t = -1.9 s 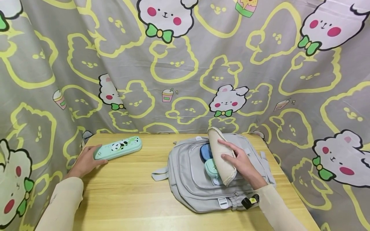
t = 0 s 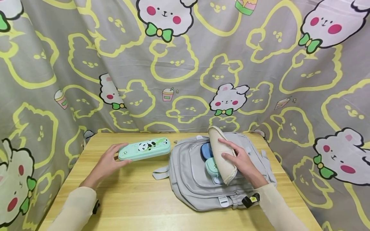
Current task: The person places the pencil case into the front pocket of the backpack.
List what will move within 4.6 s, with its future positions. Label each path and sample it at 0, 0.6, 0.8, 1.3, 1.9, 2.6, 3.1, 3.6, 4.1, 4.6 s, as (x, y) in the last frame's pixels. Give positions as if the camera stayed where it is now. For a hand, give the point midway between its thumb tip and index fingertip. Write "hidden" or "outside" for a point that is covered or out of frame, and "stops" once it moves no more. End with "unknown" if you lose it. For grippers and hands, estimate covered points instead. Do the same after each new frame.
mint green panda pencil case: (144, 149) (158, 149) (162, 149) (170, 147) (179, 147) (188, 147) (192, 148) (198, 147) (201, 147) (205, 146)
left hand: (128, 152) (144, 151) (147, 151) (155, 149) (164, 149) (173, 148) (177, 149) (184, 148) (187, 149) (194, 147)

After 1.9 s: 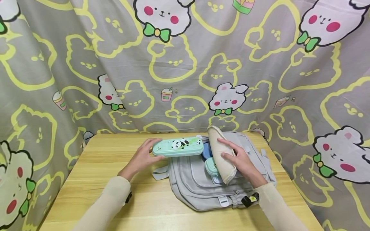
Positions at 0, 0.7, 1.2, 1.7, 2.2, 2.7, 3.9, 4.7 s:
mint green panda pencil case: (178, 147) (187, 147) (191, 148) (197, 147) (200, 147) (204, 146) stops
left hand: (163, 149) (172, 148) (176, 149) (183, 148) (186, 149) (193, 147) (196, 147) (191, 148)
right hand: (221, 147) (221, 147) (220, 146) (220, 145) (220, 145) (220, 145) (220, 143) (215, 141)

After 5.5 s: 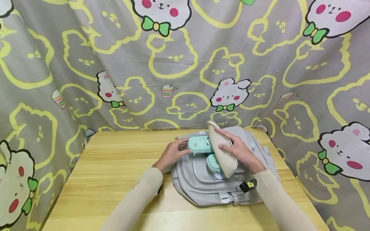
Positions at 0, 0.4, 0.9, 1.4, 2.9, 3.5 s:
left hand: (191, 146) (197, 144) (206, 144) (208, 144) (180, 143) (167, 142)
right hand: (218, 137) (217, 137) (216, 137) (216, 137) (205, 138) (196, 147)

